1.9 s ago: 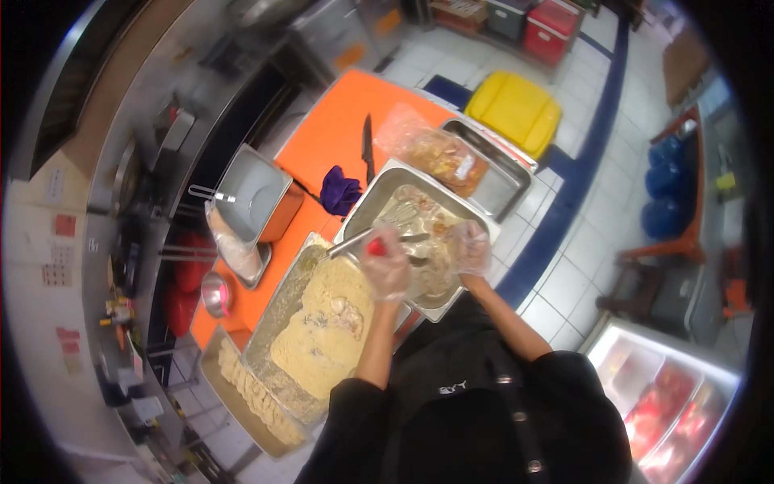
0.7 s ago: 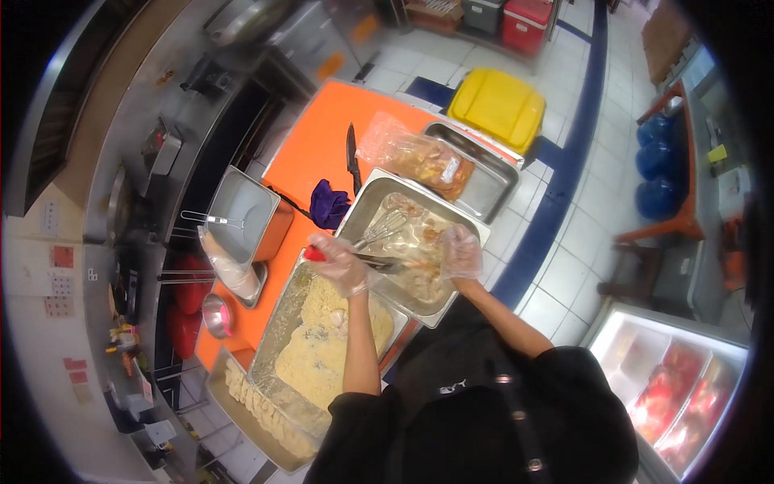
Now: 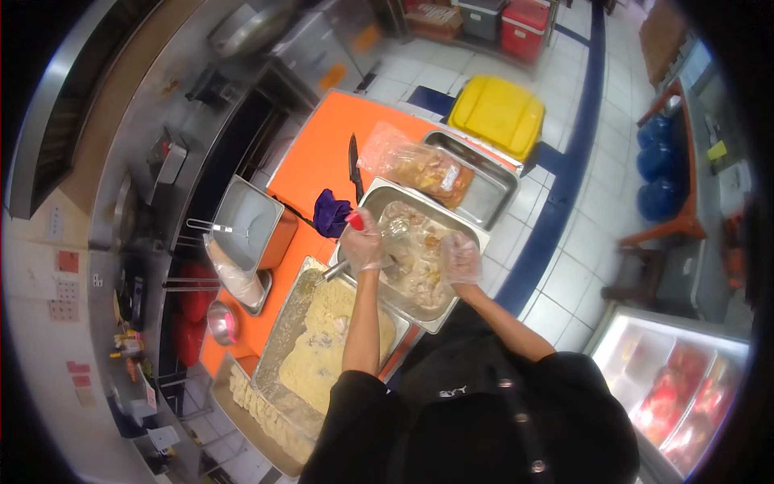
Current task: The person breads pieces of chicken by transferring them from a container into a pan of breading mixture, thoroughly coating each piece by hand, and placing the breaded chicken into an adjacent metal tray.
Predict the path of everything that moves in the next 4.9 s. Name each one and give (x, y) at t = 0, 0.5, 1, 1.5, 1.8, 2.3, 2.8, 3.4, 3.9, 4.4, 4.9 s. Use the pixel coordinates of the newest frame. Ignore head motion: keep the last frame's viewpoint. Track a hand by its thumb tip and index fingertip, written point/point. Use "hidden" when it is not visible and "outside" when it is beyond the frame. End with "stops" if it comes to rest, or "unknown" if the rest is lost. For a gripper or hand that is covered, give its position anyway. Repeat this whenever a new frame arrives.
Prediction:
metal tongs with red handle: (374, 246) (375, 280) (394, 248) (384, 253) (366, 264) (349, 268) (359, 266) (346, 250) (369, 276) (359, 255) (313, 291)
chicken piece: hidden hidden hidden hidden hidden hidden hidden hidden hidden (402, 268) (383, 290)
left hand: (370, 213)/(369, 228) (356, 251)/(366, 261) (402, 221)/(397, 228) (372, 226)/(370, 237) (337, 242)/(352, 251) (324, 251)/(334, 258) (337, 248)/(346, 253) (321, 231)/(333, 240) (357, 262)/(368, 269) (343, 232)/(356, 243) (264, 274)/(283, 281)

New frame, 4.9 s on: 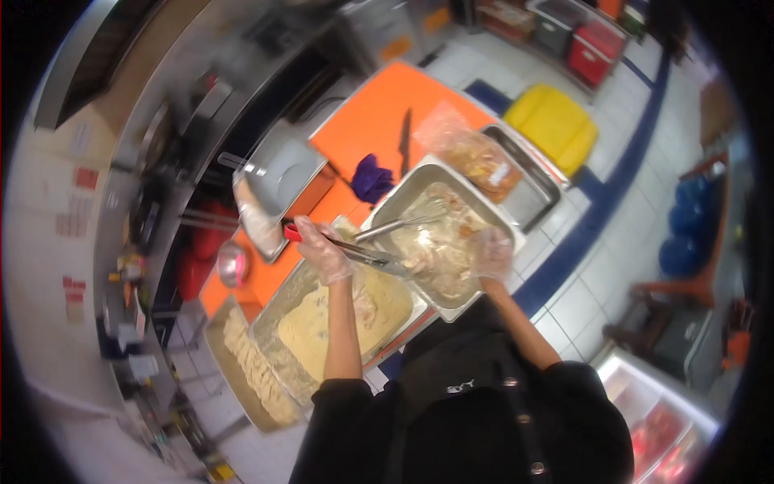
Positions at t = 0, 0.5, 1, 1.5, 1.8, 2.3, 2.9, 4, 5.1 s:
metal tongs with red handle: (343, 248) (326, 332) (373, 232) (403, 216) stops
chicken piece: (409, 265) (341, 311) (336, 314) (336, 314) (336, 314) hidden hidden hidden hidden
left hand: (299, 219)/(317, 231) (318, 323)/(317, 333) (344, 225)/(348, 226) (337, 338)/(340, 343) (372, 321)/(377, 311) (323, 305)/(322, 303) (349, 284)/(352, 284) (372, 329)/(380, 332) (359, 298)/(359, 299)
right hand: (487, 238)/(491, 229) (490, 235)/(491, 230) (478, 241)/(483, 232) (404, 296)/(412, 294) (393, 312)/(395, 314) (366, 260)/(374, 256) (375, 272)/(373, 264) (389, 319)/(398, 321) (367, 287)/(372, 277)

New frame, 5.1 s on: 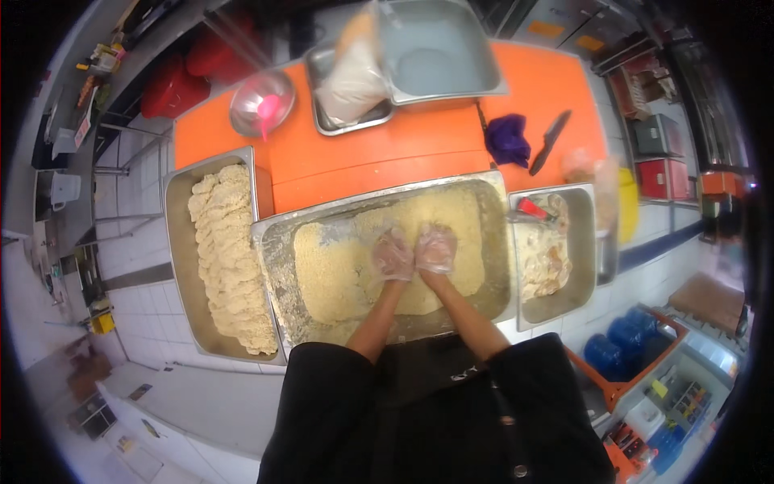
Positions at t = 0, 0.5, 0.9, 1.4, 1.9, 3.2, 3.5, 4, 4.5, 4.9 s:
chicken piece: (414, 248) (409, 237) (399, 235) (418, 246) (415, 256) (410, 253) (421, 246) (417, 263) (396, 267) (349, 276)
left hand: (401, 238)/(393, 235) (407, 249)/(396, 235) (382, 280)/(370, 277) (397, 240)/(393, 244) (403, 250)/(397, 242) (400, 244)/(393, 237) (408, 234)/(395, 225) (408, 273)/(390, 248) (383, 260)/(377, 228) (318, 263)/(337, 234)
right hand: (422, 233)/(428, 224) (422, 250)/(423, 227) (448, 271)/(449, 260) (434, 235)/(435, 234) (418, 242)/(424, 239) (421, 244)/(428, 233) (424, 237)/(431, 232) (438, 253)/(448, 240) (414, 286)/(420, 256) (330, 248)/(345, 234)

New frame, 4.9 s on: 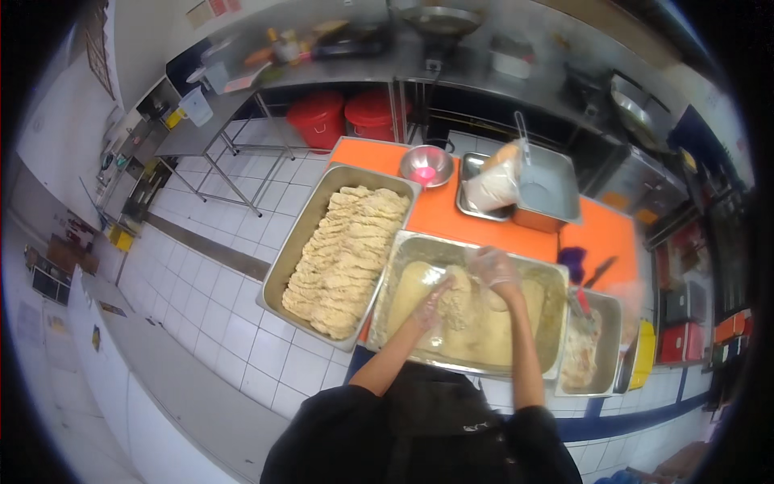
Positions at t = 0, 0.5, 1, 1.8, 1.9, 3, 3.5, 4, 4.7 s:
metal tongs with red handle: (584, 307) (584, 307) (584, 307) (582, 315) (584, 320) (603, 338) (598, 338) (606, 317) (600, 328)
chicken piece: (456, 300) (380, 179) (406, 187) hidden hidden hidden hidden hidden hidden
left hand: (439, 281)/(453, 274) (388, 193)/(373, 178) (484, 290)/(484, 288) (562, 324)/(559, 321) (572, 325)/(570, 321) (618, 316)/(606, 321) (605, 328)/(599, 333) (624, 294)/(612, 300) (613, 314)/(601, 317)
right hand: (474, 257)/(480, 259) (478, 295)/(480, 301) (482, 303)/(469, 295) (582, 319)/(582, 315) (583, 322)/(583, 318) (607, 377)/(602, 377) (595, 376)/(593, 373) (591, 371)/(592, 369) (597, 373)/(593, 371)

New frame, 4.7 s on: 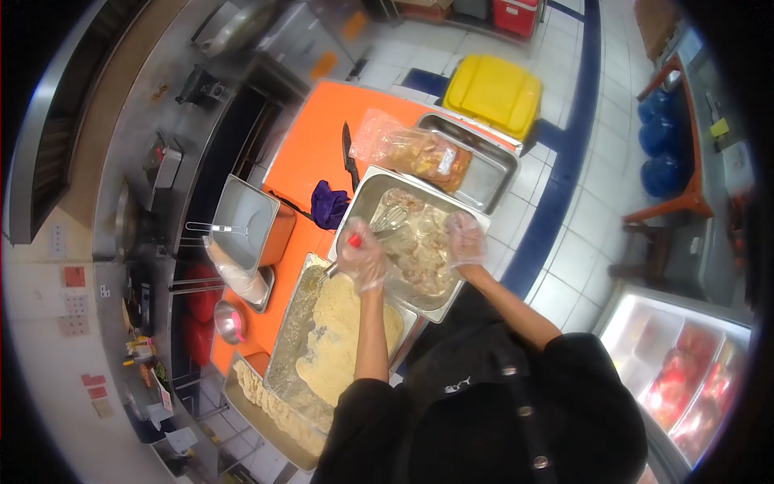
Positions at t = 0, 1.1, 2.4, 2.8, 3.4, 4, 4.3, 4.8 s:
metal tongs with red handle: (375, 242) (392, 249) (278, 335) (318, 350) (410, 226) (367, 252) (363, 243) (379, 250)
chicken piece: hidden (416, 273) (336, 298) (352, 309) stops
left hand: (360, 222)/(365, 231) (377, 216)/(367, 219) (213, 354)/(235, 351) (303, 352)/(315, 349) (398, 199)/(400, 214) (358, 241)/(367, 248) (333, 215)/(348, 231) (370, 226)/(372, 237)

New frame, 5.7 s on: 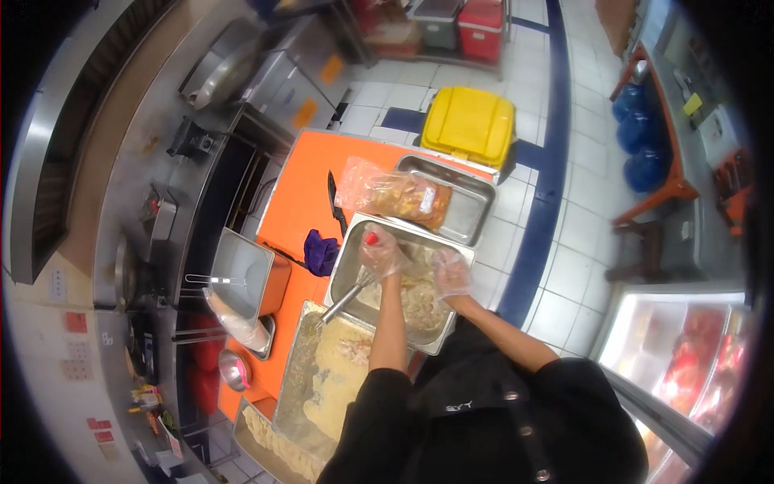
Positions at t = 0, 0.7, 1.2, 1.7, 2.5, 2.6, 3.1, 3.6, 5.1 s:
metal tongs with red handle: (388, 252) (368, 285) (409, 279) (415, 265) (407, 264) (407, 255) (399, 265) (415, 262) (279, 383)
left hand: (377, 224)/(381, 236) (322, 273)/(342, 275) (383, 269)/(393, 278) (398, 248)/(403, 263) (397, 239)/(396, 248) (391, 227)/(393, 239) (395, 235)/(396, 251) (389, 236)/(394, 248) (222, 398)/(243, 397)
right hand: (442, 264)/(440, 251) (442, 263)/(442, 258) (452, 259)/(447, 260) (452, 260)/(447, 262) (449, 263)/(445, 261) (453, 261)/(449, 261) (454, 257)/(452, 255) (449, 258)/(446, 259) (456, 253)/(455, 259)

